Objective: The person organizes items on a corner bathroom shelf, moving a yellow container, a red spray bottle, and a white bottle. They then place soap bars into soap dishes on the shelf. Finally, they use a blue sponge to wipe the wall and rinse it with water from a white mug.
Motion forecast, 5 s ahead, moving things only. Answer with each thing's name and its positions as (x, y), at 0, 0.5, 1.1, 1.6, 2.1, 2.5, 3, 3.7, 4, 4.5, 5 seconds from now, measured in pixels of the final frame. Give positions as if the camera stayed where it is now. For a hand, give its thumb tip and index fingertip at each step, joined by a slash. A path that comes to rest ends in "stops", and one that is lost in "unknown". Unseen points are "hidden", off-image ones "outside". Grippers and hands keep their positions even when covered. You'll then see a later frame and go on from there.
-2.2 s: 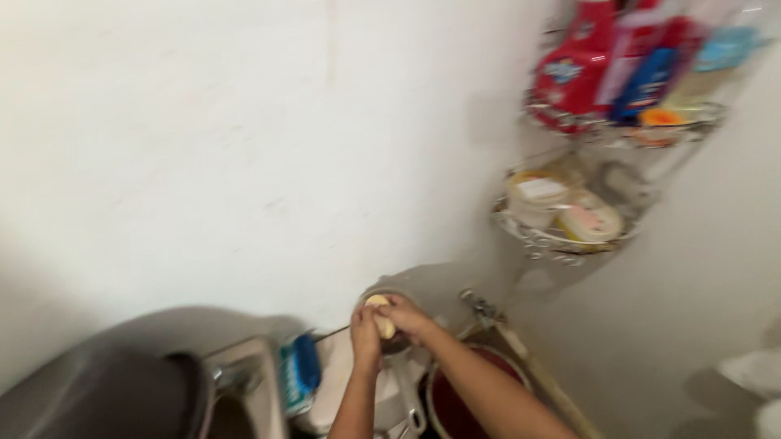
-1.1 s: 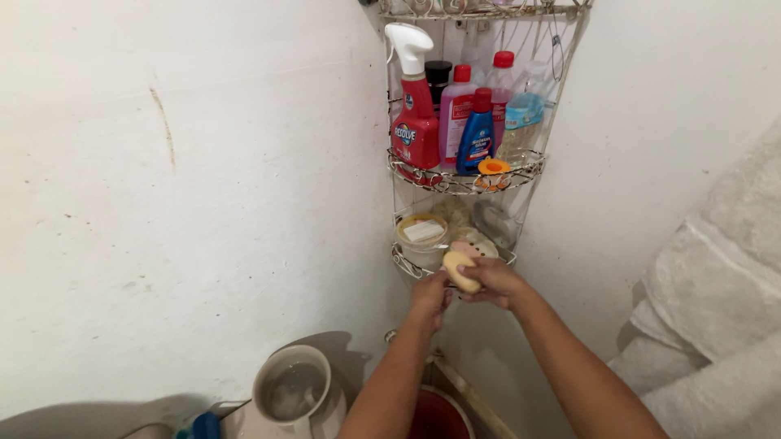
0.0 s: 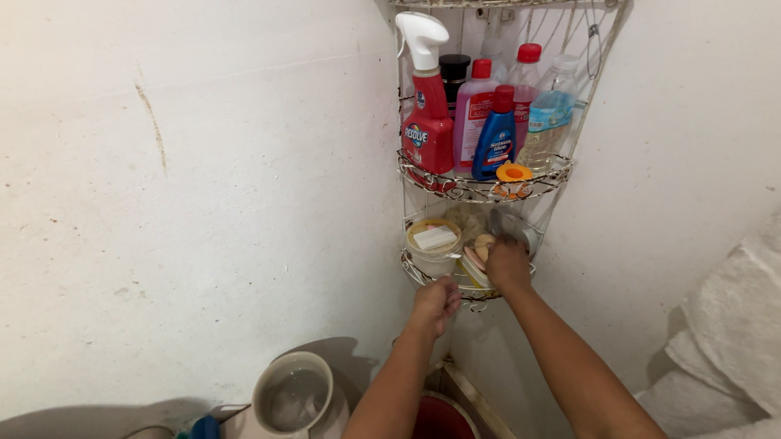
blue scrub brush: (205, 428) (205, 428) (205, 428) (205, 428) (203, 425) (205, 427) (211, 404) (318, 348) (400, 298) (475, 259) (476, 222)
left hand: (448, 276)/(452, 282) (412, 288)/(419, 291) (289, 347)/(299, 345) (231, 407)/(229, 408) (223, 423)/(216, 417) (213, 428)/(210, 424) (217, 406)/(214, 402) (326, 345)/(313, 331) (405, 297)/(392, 280) (462, 250)/(462, 243) (423, 258)/(420, 248)
right hand: (488, 246)/(498, 242) (450, 274)/(445, 254) (304, 369)/(289, 351) (278, 407)/(274, 399) (234, 422)/(229, 411) outside/(217, 422) (225, 412)/(226, 395) (333, 347)/(327, 335) (412, 298)/(405, 287) (478, 262)/(475, 260) (484, 211)/(488, 213)

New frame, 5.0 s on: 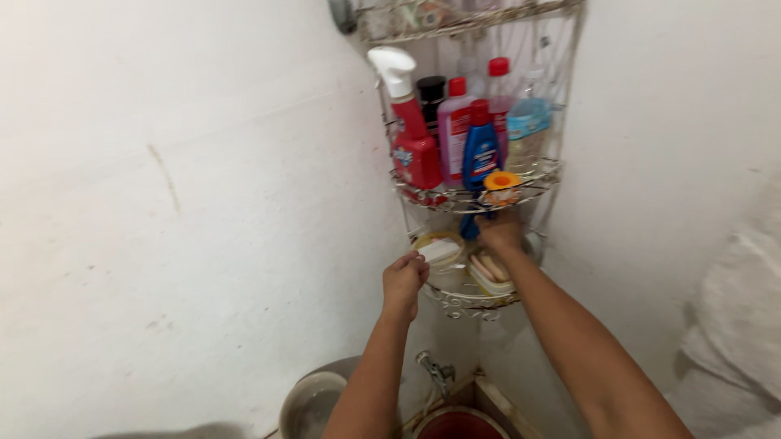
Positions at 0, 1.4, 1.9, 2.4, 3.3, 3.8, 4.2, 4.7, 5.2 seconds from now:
white and gray scrub brush with teal bristles: outside outside outside outside outside outside outside outside (241, 434)
left hand: (421, 261)/(419, 253) (434, 244)/(430, 239) (409, 254)/(405, 250) (395, 268)/(389, 263) (277, 373)/(261, 369) (258, 420)/(249, 417) outside outside outside
right hand: (480, 213)/(485, 215) (476, 231)/(484, 235) (486, 217)/(488, 226) (456, 231)/(462, 229) (299, 380)/(300, 365) (252, 425)/(257, 411) stops

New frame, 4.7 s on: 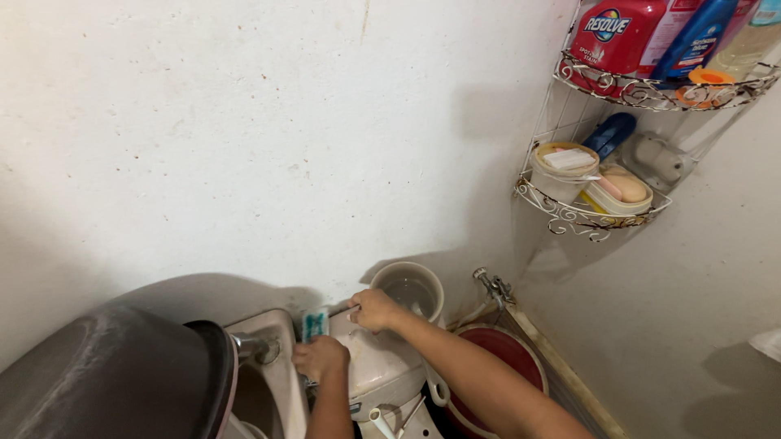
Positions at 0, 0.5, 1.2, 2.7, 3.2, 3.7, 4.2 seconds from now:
white and gray scrub brush with teal bristles: (314, 335) (325, 324) (366, 268) (683, 219) (679, 180) (660, 151) (660, 164)
left hand: (324, 342)/(305, 343) (352, 345)/(311, 336) (391, 286)/(342, 281) (702, 245)/(665, 220) (674, 192)/(647, 192) (655, 157)/(631, 153) (650, 153)/(625, 152)
right hand: (350, 317)/(351, 307) (349, 314)/(348, 305) (391, 280)/(387, 286) (687, 210)/(648, 215) (673, 231)/(665, 219) (653, 196)/(651, 205) (652, 147)/(637, 144)

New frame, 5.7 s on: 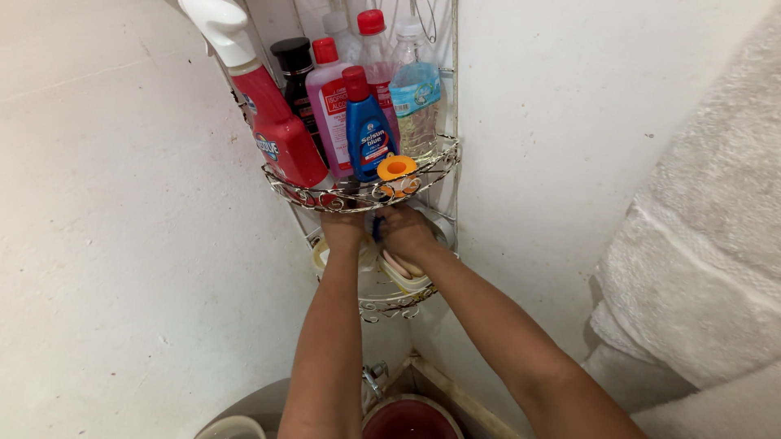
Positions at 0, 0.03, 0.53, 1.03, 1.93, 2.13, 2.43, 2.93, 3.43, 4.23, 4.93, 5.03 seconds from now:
blue scrub brush: (378, 227) (378, 227) (381, 223) (381, 223) (384, 222) (391, 218) stops
round yellow-rimmed tub holding white soap: (325, 256) (325, 256) (325, 256) (325, 256) (325, 256) (346, 265) (346, 262) (350, 261) (349, 266) (338, 265) stops
left hand: (362, 203)/(356, 187) (361, 200)/(354, 187) (351, 197)/(350, 190) (347, 203)/(350, 192) (315, 227)/(313, 218) (326, 245)/(320, 240) (337, 254)/(334, 253) (337, 255)/(329, 254) (341, 256)/(327, 256) (375, 257)/(359, 264) (394, 228)/(388, 215) (384, 220)/(378, 214)
right hand: (385, 223)/(379, 212) (384, 223)/(380, 213) (389, 216)/(388, 218) (385, 208)/(383, 202) (393, 229)/(394, 217) (398, 233)/(396, 222) (395, 240)/(398, 231) (405, 248)/(403, 240) (405, 253)/(404, 246) (409, 253)/(408, 246) (440, 229)/(426, 208) (439, 229)/(425, 209)

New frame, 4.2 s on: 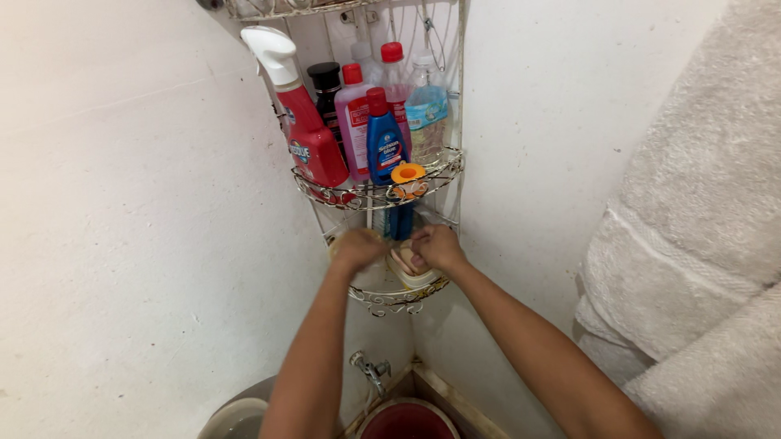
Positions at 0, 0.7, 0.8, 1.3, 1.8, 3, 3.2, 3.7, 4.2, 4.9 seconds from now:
left hand: (387, 248)/(372, 255) (403, 227)/(398, 216) (394, 220)/(389, 215) (395, 201)/(391, 195) (389, 213)/(389, 215) (252, 362)/(255, 374) (250, 382)/(256, 388) (232, 390)/(263, 400) (240, 388)/(262, 380) (254, 389)/(270, 391)
right hand: (416, 245)/(415, 240) (443, 225)/(432, 207) (443, 226)/(431, 208) (444, 225)/(431, 211) (439, 225)/(428, 212) (269, 402)/(266, 397) (258, 425)/(257, 419) (267, 432)/(271, 423) (220, 397)/(231, 403) (262, 431)/(269, 421)

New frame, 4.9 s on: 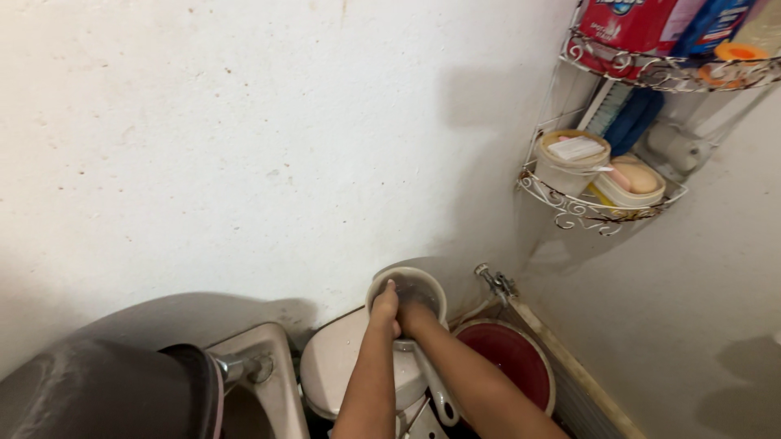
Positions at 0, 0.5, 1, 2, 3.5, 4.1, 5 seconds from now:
white long-handled water dipper: (406, 302) (406, 302) (406, 302) (406, 302) (406, 302) (395, 310) (379, 340)
left hand: (389, 280)/(395, 288) (389, 279)/(404, 283) (376, 281)/(393, 287) (373, 275)/(385, 282) (399, 287)/(396, 293) (378, 333)/(358, 313) (343, 336)/(338, 330)
right hand: (390, 320)/(393, 314) (383, 272)/(391, 282) (393, 299)/(400, 296) (393, 276)/(402, 289) (389, 325)/(388, 322) (334, 154)/(352, 110) (309, 202)/(260, 210)

